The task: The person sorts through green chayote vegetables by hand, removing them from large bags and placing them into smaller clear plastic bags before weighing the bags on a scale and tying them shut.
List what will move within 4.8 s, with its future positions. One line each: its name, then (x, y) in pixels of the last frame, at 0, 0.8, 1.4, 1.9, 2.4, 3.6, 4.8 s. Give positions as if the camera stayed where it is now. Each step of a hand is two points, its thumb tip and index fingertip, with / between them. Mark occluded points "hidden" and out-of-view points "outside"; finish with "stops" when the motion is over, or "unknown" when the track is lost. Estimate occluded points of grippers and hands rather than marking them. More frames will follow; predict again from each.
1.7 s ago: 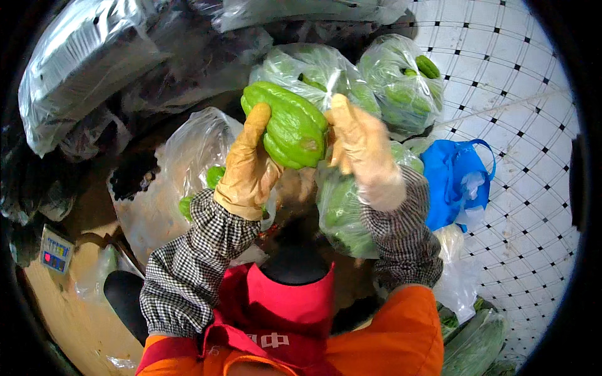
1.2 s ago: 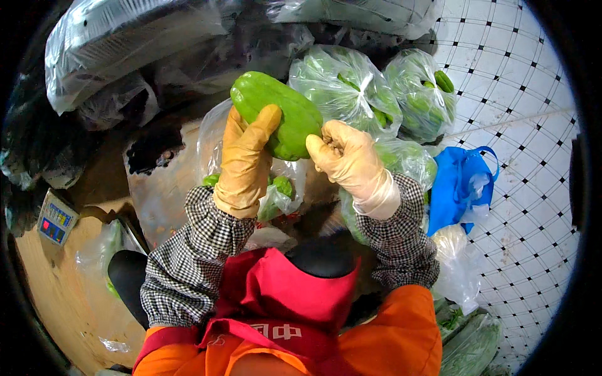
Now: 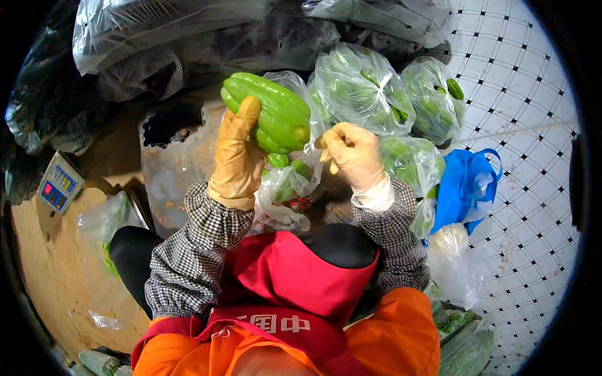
large green chayote with a brown blemish: (268, 112) (263, 115) (252, 110) (264, 114) (262, 117) (263, 118) (188, 161)
left hand: (249, 102)/(261, 89) (240, 104)/(259, 91) (229, 102)/(244, 86) (259, 113)/(255, 89) (244, 109)/(255, 94) (243, 107)/(255, 96) (153, 154)/(181, 133)
right hand: (322, 137)/(326, 149) (325, 138)/(332, 145) (319, 137)/(321, 144) (296, 143)/(297, 152) (296, 137)/(312, 143) (289, 135)/(310, 133) (359, 95)/(381, 92)

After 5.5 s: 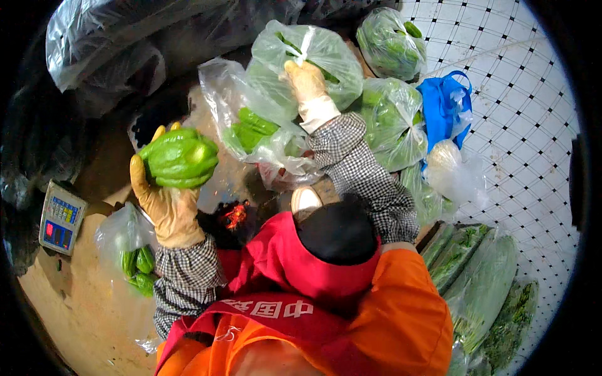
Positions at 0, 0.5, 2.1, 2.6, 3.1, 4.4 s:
large green chayote with a brown blemish: (178, 159) (160, 173) (173, 288) (167, 229) (168, 245) hidden
large clear bag of chayotes: (304, 70) (266, 104) (253, 112) (253, 112) (253, 112) (276, 99)
smaller clear plastic bag of chayotes: (130, 252) (130, 252) (130, 252) (139, 247) (139, 223) (139, 223)
left hand: (132, 161)/(162, 129) (117, 184)/(142, 145) (177, 274)/(161, 258) (147, 229)/(150, 224) (172, 255)/(166, 252) (288, 90)/(287, 93)
right hand: (287, 63)/(284, 72) (281, 148)/(281, 119) (179, 222)/(186, 207) (184, 195)/(192, 194) (177, 196)/(182, 184) (276, 90)/(282, 83)

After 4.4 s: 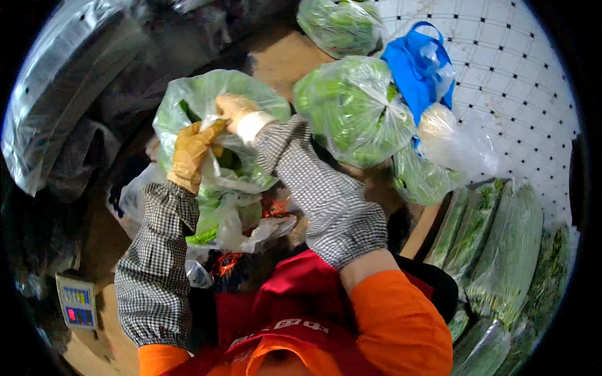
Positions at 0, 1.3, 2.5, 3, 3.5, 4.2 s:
left hand: (216, 125)/(221, 125) (213, 136)/(212, 138) (194, 108)/(202, 113) (253, 142)/(226, 134) (248, 117)/(242, 123) (221, 124)/(213, 126)
right hand: (215, 121)/(220, 110) (200, 103)/(202, 105) (254, 102)/(262, 99) (292, 121)/(297, 118) (256, 130)/(261, 123) (285, 94)/(293, 93)

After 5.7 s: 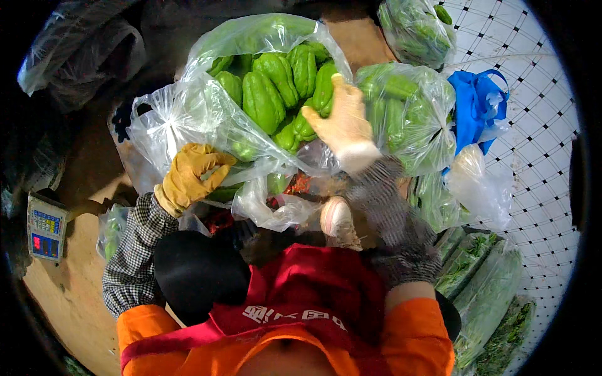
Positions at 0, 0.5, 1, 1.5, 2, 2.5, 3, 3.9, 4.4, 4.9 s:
pear-shaped green chayote: (325, 86) (232, 148) (198, 170) (136, 238) (126, 264) (195, 185) (193, 199) (169, 248) (188, 260) (188, 242)
ridged green chayote: (307, 122) (307, 122) (327, 115) (224, 159) (160, 212) hidden hidden (214, 246) hidden hidden
left hand: (228, 169)/(233, 161) (266, 176)/(262, 105) (254, 180)/(206, 109) (171, 224)/(216, 139) (175, 255)/(191, 167) (238, 198)/(217, 137) (230, 221)/(231, 163) (212, 253)/(215, 189) (218, 257)/(223, 199) (215, 250)/(228, 192)
right hand: (329, 107)/(346, 87) (329, 132)/(317, 119) (330, 119)/(345, 104) (275, 188)/(296, 147) (201, 171)/(216, 170) (208, 160)/(228, 147) (224, 178)/(242, 164) (215, 206)/(226, 191) (224, 198)/(242, 187) (274, 213)/(260, 179)

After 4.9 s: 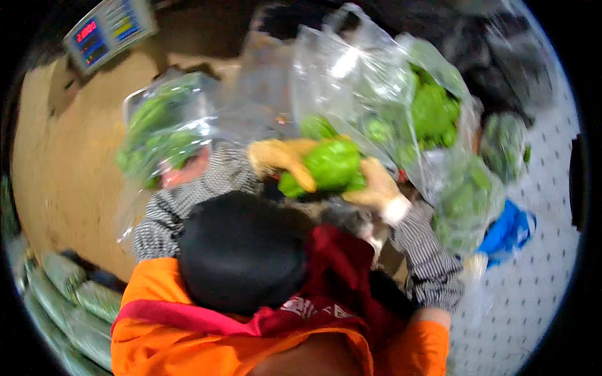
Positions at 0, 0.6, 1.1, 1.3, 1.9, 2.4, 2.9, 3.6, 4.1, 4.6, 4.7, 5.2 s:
smaller clear plastic bag of chayotes: (169, 130) (169, 130) (159, 146) (154, 148) (132, 153) (132, 152) (156, 135) (129, 146) (137, 144) (166, 131) (147, 150) (161, 134)
pear-shaped green chayote: (331, 163) (94, 227) (152, 221) (137, 198) (132, 141) (150, 159) (150, 144) stops
ridged green chayote: hidden (104, 204) (175, 215) (152, 186) (154, 136) (169, 137) stops
left hand: (307, 190)/(346, 150) (109, 224)/(119, 166) (138, 209)/(159, 171) (126, 196)/(144, 158) (141, 136)/(149, 125) (162, 170)/(152, 150) (128, 157)/(121, 154) (218, 111)/(210, 102) (162, 162)/(152, 148) (130, 151)/(132, 151) (131, 159)/(132, 161) (126, 140)/(130, 138)
right hand: (348, 196)/(355, 161) (236, 174)/(229, 87) (243, 84)/(238, 77) (240, 94)/(229, 87) (182, 128)/(175, 99) (189, 110)/(171, 83) (207, 114)/(184, 96) (203, 112)/(178, 97) (213, 108)/(195, 104) (230, 84)/(214, 77) (226, 86)/(210, 81) (238, 85)/(221, 81)

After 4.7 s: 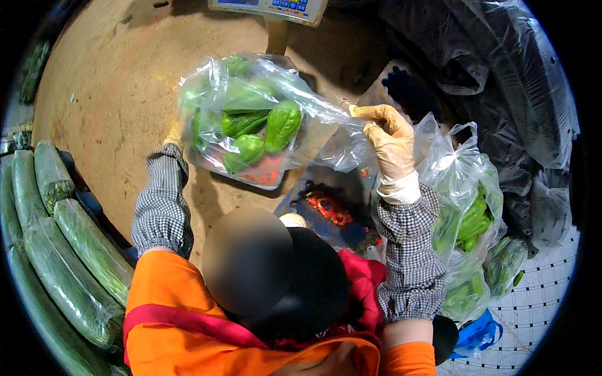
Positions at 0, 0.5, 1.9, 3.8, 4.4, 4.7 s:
smaller clear plastic bag of chayotes: (245, 115) (274, 114) (339, 100) (339, 100) (265, 124) (287, 126)
ridged green chayote: hidden hidden (475, 211) (422, 220) (281, 139) (296, 74)
left hand: (213, 106)/(210, 107) (227, 89)/(228, 89) (448, 230)/(452, 221) (416, 213)/(435, 206) (267, 118)/(297, 117) (305, 84)/(302, 77)
right hand: (380, 133)/(372, 119) (389, 140)/(379, 126) (427, 238)/(431, 238) (400, 229)/(462, 199) (373, 137)/(362, 126) (376, 123)/(366, 114)

